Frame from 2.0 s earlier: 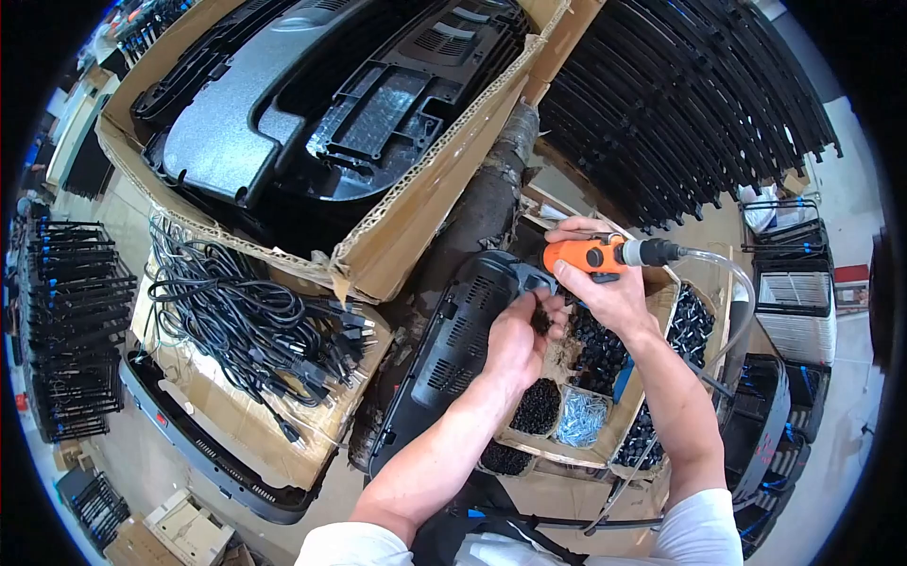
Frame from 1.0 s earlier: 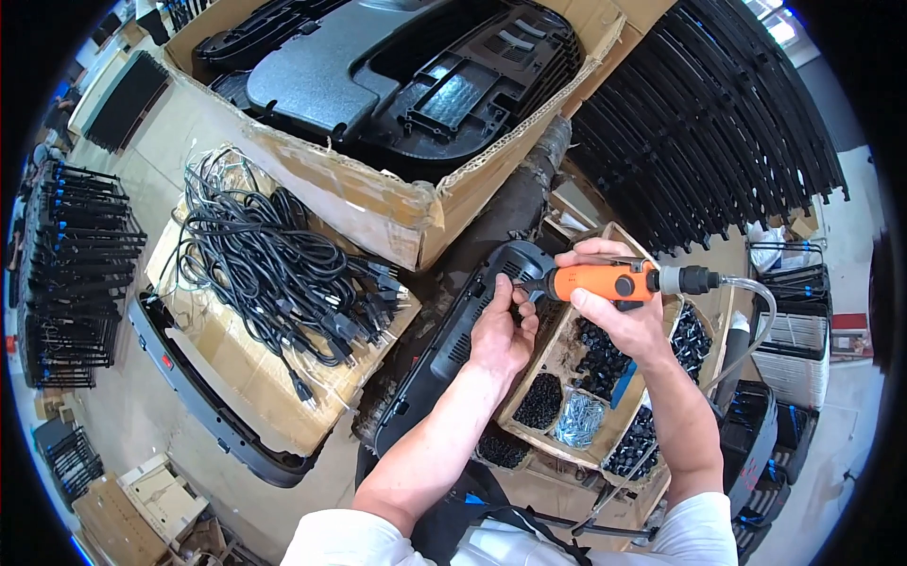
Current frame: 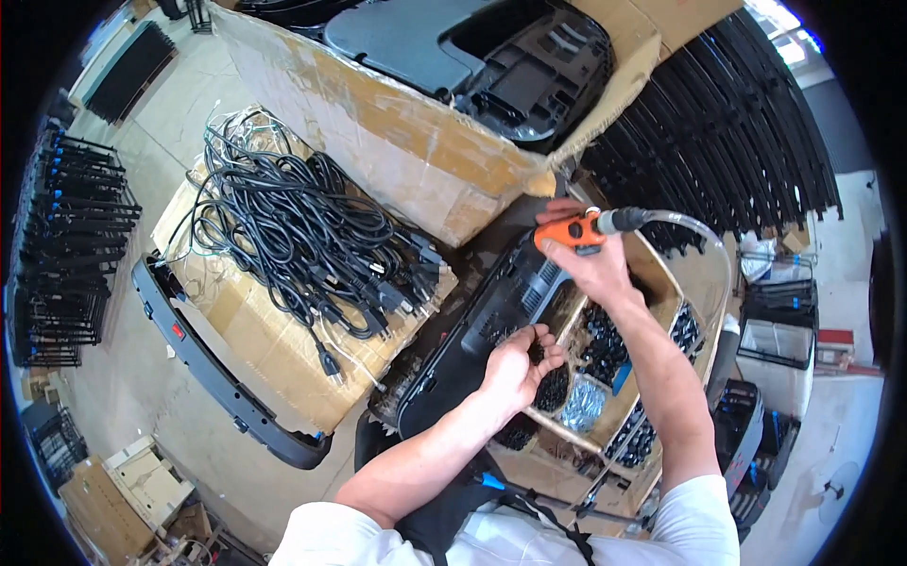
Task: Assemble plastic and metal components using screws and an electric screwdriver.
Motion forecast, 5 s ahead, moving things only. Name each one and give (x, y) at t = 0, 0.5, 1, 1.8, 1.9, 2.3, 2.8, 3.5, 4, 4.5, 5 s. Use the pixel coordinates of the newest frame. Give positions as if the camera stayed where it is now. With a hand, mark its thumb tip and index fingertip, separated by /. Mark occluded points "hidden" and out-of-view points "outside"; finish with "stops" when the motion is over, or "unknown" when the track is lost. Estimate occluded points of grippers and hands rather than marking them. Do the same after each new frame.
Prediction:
orange power screwdriver: (578, 231) (655, 507) (557, 556) (549, 445) stops
metal frame with vented black plastic console: (479, 333) (479, 333) (479, 333) (501, 395) (482, 368) (464, 339) (100, 440) (197, 434) (204, 392) (244, 454) (244, 454)
bare black metal frame with blue clips: hidden hidden hidden hidden hidden hidden hidden hidden hidden (691, 543) (710, 538)
handful of small black screws: (536, 351) (514, 423) hidden hidden hidden hidden hidden hidden hidden hidden hidden
left hand: (529, 325)/(545, 328) (520, 402)/(528, 411) (527, 471)/(513, 459) (544, 486)/(539, 473) (541, 510)/(537, 498) (497, 465)/(498, 466) (268, 522)/(271, 501) (177, 343)/(171, 327) (196, 304)/(191, 291) (306, 456)/(307, 452) (474, 473)/(468, 463)
right hand: (544, 242)/(551, 208) (641, 500)/(663, 475) (556, 552)/(563, 546) (629, 439)/(621, 430) (665, 359)/(673, 345) (667, 320)/(667, 325) outside (328, 470)/(329, 462) (331, 443)/(342, 440) (533, 520)/(531, 519) (695, 506)/(687, 506)

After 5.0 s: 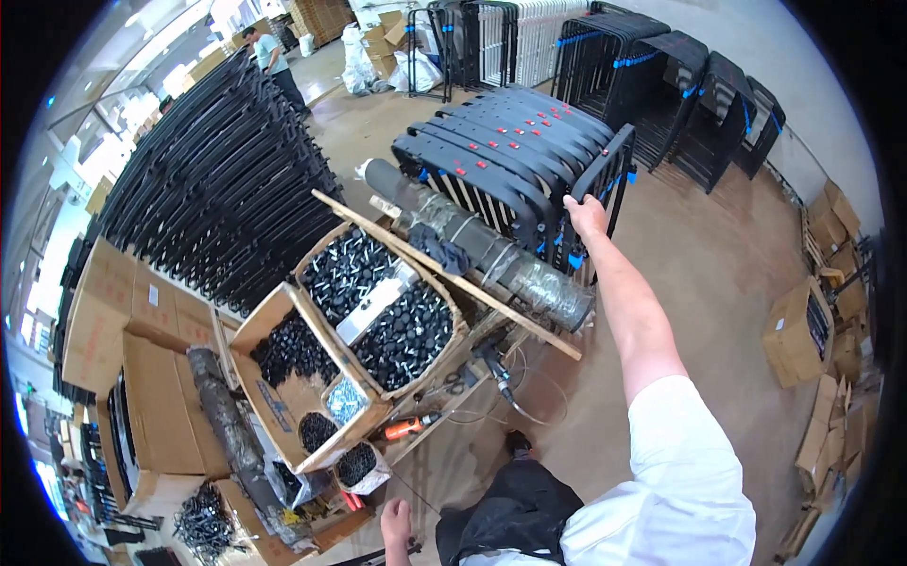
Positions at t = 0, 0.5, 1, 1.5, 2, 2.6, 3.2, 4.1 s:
bare black metal frame with blue clips: (602, 170) (682, 250) (651, 336) (285, 240) (275, 337) (327, 306) (321, 297) (321, 297)
black pneumatic drill: (493, 362) (493, 362) (493, 362) (493, 362) (493, 362) (488, 361) (500, 346) (572, 277)
left hand: (405, 504)/(405, 502) (624, 324)/(616, 321) (643, 400)/(627, 410) (284, 478)/(289, 475) (275, 512)/(277, 514) (263, 509)/(252, 509) (433, 370)/(436, 363) (572, 256)/(582, 266)
right hand: (567, 198)/(578, 205) (650, 337)/(651, 338) (595, 419)/(577, 417) (654, 319)/(649, 325) (519, 332)/(522, 336) (488, 379)/(511, 356) (494, 362)/(503, 344) (576, 297)/(587, 306)

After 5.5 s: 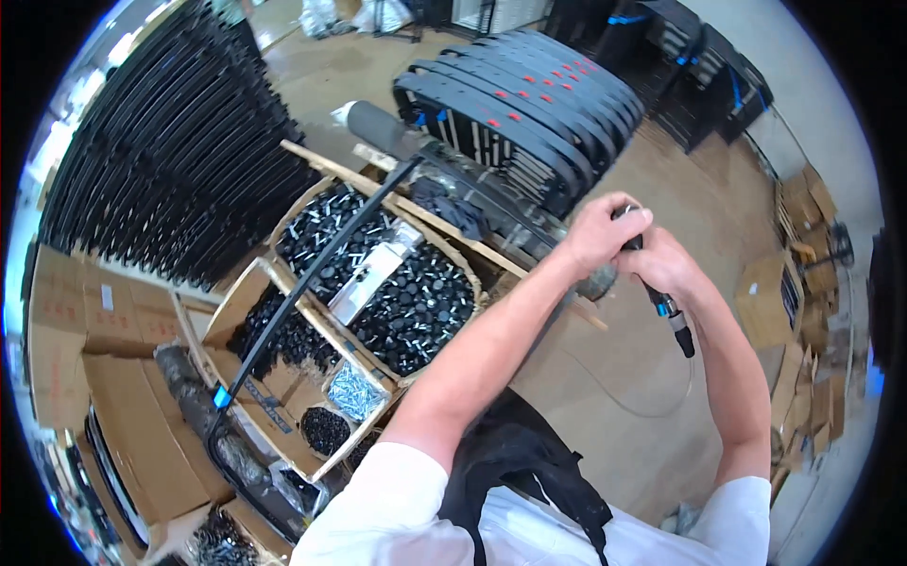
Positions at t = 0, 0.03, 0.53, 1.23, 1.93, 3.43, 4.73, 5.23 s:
black pneumatic drill: (631, 233) (622, 222) (419, 106) (418, 114) (409, 100) (273, 262) (469, 460) (473, 447)
left hand: (642, 219)/(641, 221) (630, 203)/(629, 205) (417, 83)/(426, 93) (412, 95)/(422, 100) (397, 85)/(404, 89) (254, 246)/(268, 243) (472, 455)/(475, 446) (477, 445)/(476, 436)
right hand: (621, 265)/(626, 265) (608, 249)/(615, 249) (424, 121)/(438, 126) (425, 135)/(440, 142) (407, 126)/(421, 124) (286, 284)/(288, 281) (487, 477)/(511, 459) (486, 470)/(493, 444)

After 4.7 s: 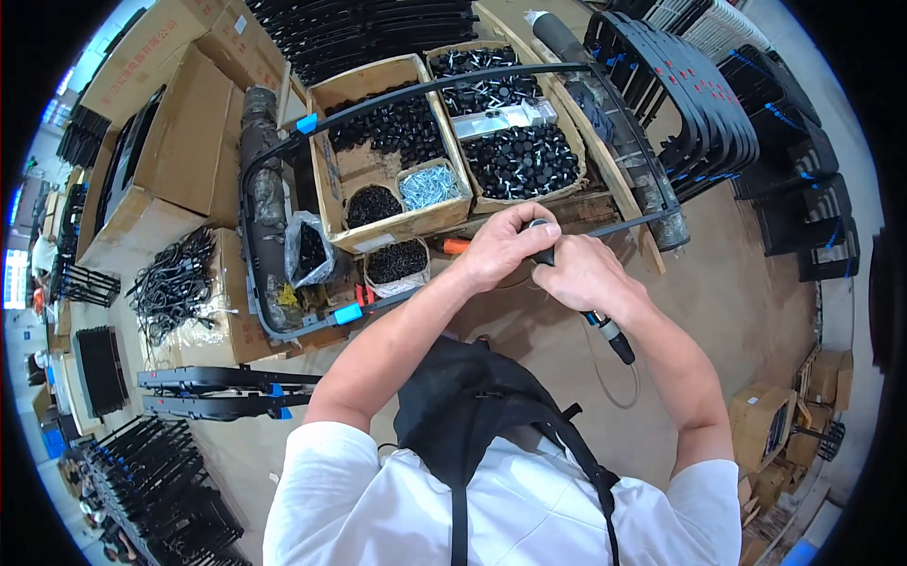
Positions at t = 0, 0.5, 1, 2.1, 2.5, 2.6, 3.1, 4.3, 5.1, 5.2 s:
black pneumatic drill: (541, 246) (546, 245) (544, 248) (446, 210) (333, 193) (329, 191) (326, 192) (321, 185) (329, 191) (335, 186)
left hand: (557, 230)/(559, 231) (559, 235)/(557, 232) (557, 231)/(558, 232) (420, 179)/(428, 203) (328, 176)/(339, 195) (322, 175)/(332, 195) (320, 179)/(327, 199) (321, 168)/(313, 189) (332, 177)/(321, 195) (337, 173)/(325, 191)
right hand: (549, 274)/(571, 280) (546, 273)/(559, 262) (543, 273)/(558, 271) (456, 234)/(456, 195) (356, 216)/(342, 183) (352, 211)/(340, 179) (347, 210)/(338, 179) (336, 207)/(330, 183) (352, 213)/(346, 190) (356, 207)/(354, 183)

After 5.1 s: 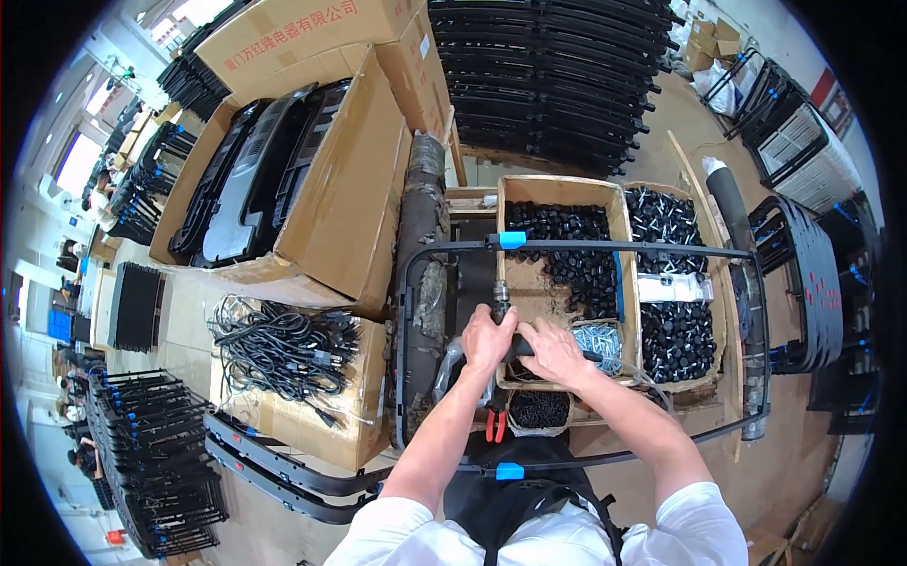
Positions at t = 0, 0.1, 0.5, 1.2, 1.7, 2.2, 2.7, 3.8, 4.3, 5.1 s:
black pneumatic drill: (506, 323) (515, 319) (517, 314) (517, 305) (517, 306) (518, 315) (504, 512) (490, 499) (490, 496) (501, 504)
left hand: (515, 309)/(491, 316) (522, 308)/(497, 314) (525, 302)/(500, 309) (526, 293)/(499, 298) unknown
right hand: (527, 360)/(527, 331) (532, 354)/(538, 327) (536, 351)/(544, 322) (533, 342)/(536, 299) (533, 344)/(533, 316) (536, 354)/(533, 323) (524, 537)/(519, 509) (505, 527)/(512, 494) (502, 524)/(503, 506) (516, 531)/(519, 511)

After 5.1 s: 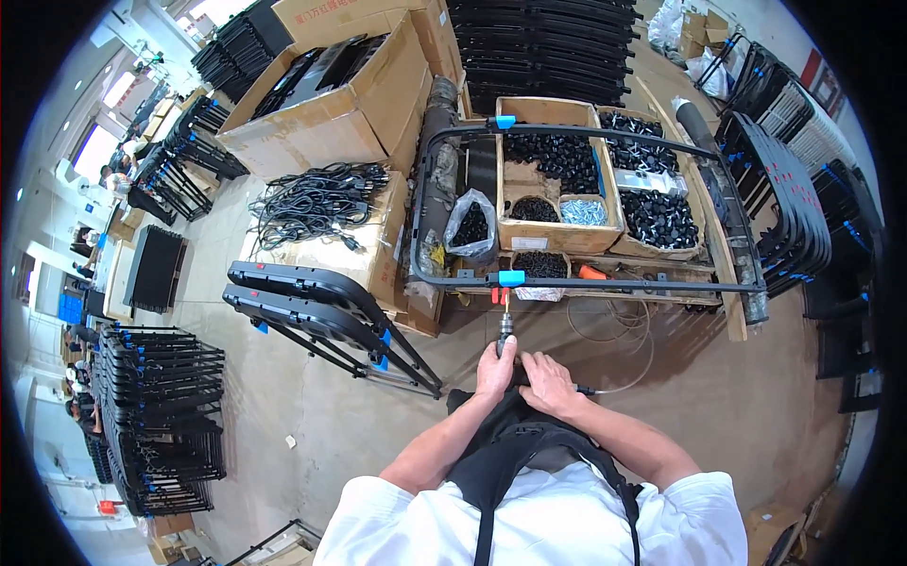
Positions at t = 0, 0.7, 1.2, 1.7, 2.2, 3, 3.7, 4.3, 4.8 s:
black pneumatic drill: (507, 350) (514, 339) (514, 337) (513, 346) (609, 367) (700, 280) stops
black round-headed foot bolt: hidden hidden hidden hidden hidden (651, 222) (707, 150) stops
black round-headed foot bolt: hidden hidden hidden hidden hidden hidden (680, 215) (759, 291) (757, 295)
left hand: (511, 337)/(509, 352) (518, 328)/(514, 341) (519, 325)/(515, 338) (519, 338)/(517, 349) (586, 353)/(586, 352) (657, 227)/(650, 220) (709, 151)/(707, 147) (713, 155)/(715, 151) (713, 156)/(715, 156)
right hand: (525, 389)/(527, 359) (530, 380)/(538, 336) (531, 376)/(530, 352) (532, 385)/(529, 360) (602, 399)/(614, 372) (692, 320)/(689, 314) (682, 225)/(683, 221) (757, 296)/(759, 288) (756, 301)/(758, 292)

